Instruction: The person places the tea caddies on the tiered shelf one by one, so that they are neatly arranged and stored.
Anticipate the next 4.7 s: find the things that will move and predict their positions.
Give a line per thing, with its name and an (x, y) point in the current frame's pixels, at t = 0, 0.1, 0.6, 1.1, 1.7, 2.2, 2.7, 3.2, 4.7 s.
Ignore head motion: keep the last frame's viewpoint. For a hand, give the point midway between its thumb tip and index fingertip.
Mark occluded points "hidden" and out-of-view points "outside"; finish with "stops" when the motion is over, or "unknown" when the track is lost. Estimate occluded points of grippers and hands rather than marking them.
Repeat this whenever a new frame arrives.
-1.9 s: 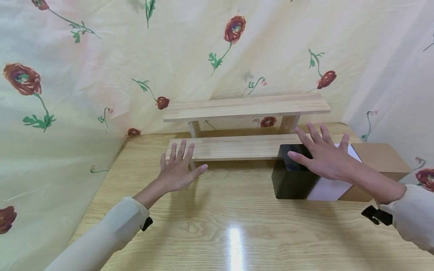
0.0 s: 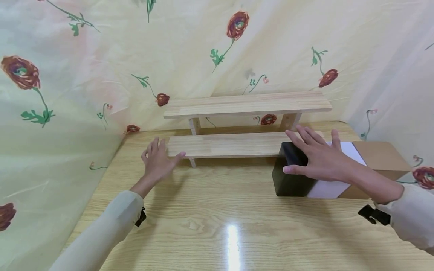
black tea caddy: (293, 171) (293, 171) (293, 171) (293, 171) (293, 171) (292, 170) (285, 165) (282, 162) (245, 143)
left hand: (182, 145) (178, 145) (173, 151) (177, 153) stops
right hand: (293, 149) (292, 150) (290, 159) (291, 160) (291, 159) (291, 161) (285, 156) (280, 154) (236, 131)

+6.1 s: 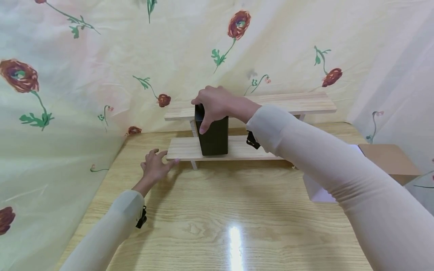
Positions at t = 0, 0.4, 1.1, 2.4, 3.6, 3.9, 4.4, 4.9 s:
right hand: (202, 118) (199, 120) (199, 119) (243, 126) (294, 141) (305, 146) (326, 149) (335, 161)

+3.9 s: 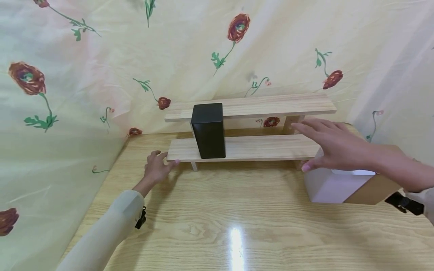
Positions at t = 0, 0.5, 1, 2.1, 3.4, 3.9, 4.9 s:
white tea caddy: (335, 178) (335, 178) (335, 178) (331, 183) (318, 179) (307, 174) (282, 166)
right hand: (304, 148) (326, 152) (336, 164) (336, 170) (320, 171) (307, 163) (280, 151)

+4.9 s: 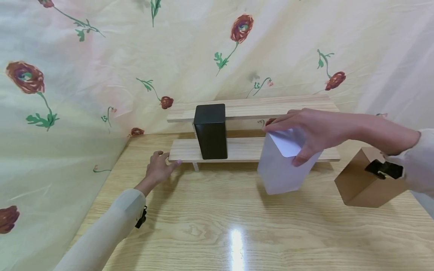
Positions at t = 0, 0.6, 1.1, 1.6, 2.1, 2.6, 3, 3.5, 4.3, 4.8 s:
white tea caddy: (285, 160) (275, 148) (266, 134) (263, 130) stops
right hand: (283, 148) (272, 134) (261, 118) (257, 114) (256, 115) (256, 115) (263, 111) (286, 115) (332, 127) (357, 144)

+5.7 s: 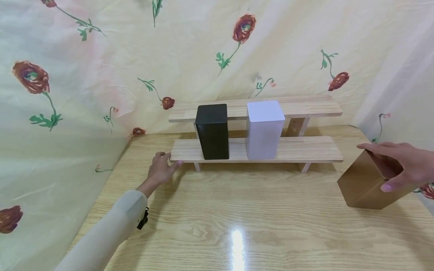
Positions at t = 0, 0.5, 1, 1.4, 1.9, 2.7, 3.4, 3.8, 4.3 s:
golden brown tea caddy: (378, 179) (377, 182) (381, 184) (384, 183) (380, 175) (357, 157) (324, 136) (312, 134) (315, 131)
right hand: (376, 165) (376, 168) (378, 168) (379, 166) (374, 160) (355, 142) (326, 119) (317, 117) (314, 118)

